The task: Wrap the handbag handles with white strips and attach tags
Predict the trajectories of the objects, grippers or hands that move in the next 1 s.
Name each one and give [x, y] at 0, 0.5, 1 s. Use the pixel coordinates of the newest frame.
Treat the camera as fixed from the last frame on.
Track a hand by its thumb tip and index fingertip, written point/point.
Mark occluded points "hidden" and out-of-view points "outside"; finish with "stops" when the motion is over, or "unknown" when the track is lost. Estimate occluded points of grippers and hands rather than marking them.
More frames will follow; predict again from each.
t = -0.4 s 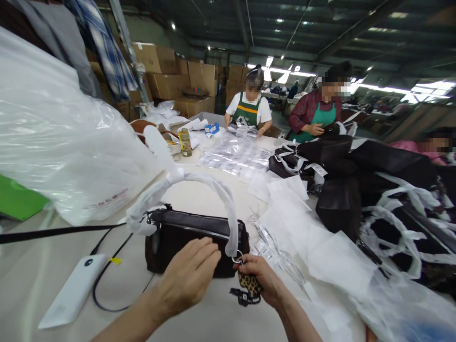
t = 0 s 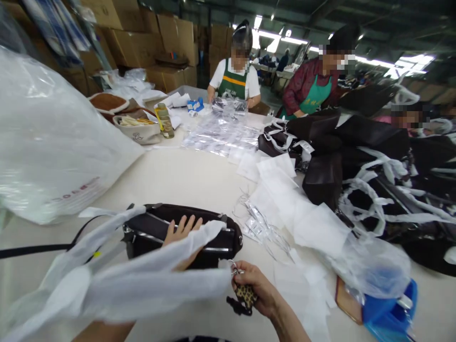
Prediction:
leopard-print bag charm: [244, 293] [234, 287] [230, 287]
left hand: [199, 240]/[202, 224] [218, 296]/[219, 292] [230, 203]/[218, 217]
right hand: [237, 285]/[232, 277] [228, 297]/[225, 278] [227, 300]/[223, 291]

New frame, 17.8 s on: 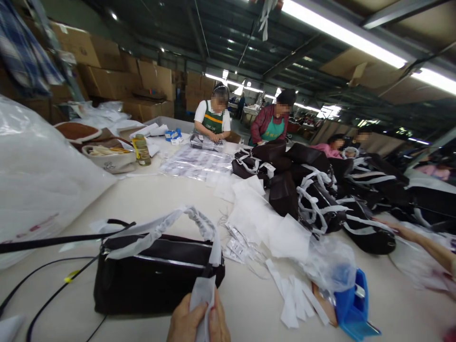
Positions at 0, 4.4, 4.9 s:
right hand: [214, 306]/[213, 287] [375, 314]/[370, 320] [370, 337]/outside

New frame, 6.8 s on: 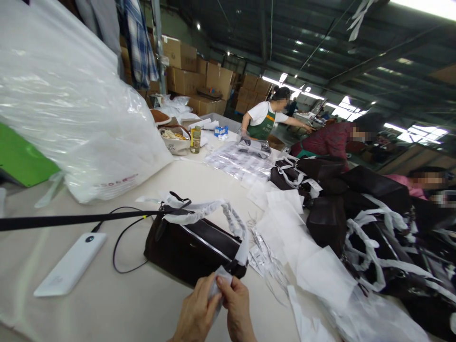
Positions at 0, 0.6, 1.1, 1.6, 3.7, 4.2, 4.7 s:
white wrapping sheet: [218, 294] [211, 307] [207, 326] [212, 325] hidden hidden [215, 324]
left hand: [217, 291]/[217, 275] [221, 289]/[220, 284] [215, 305]/[213, 316] [219, 328]/[215, 323] unknown
right hand: [219, 277]/[217, 280] [219, 278]/[218, 282] [218, 277]/[217, 281] [216, 340]/[208, 320] outside outside outside

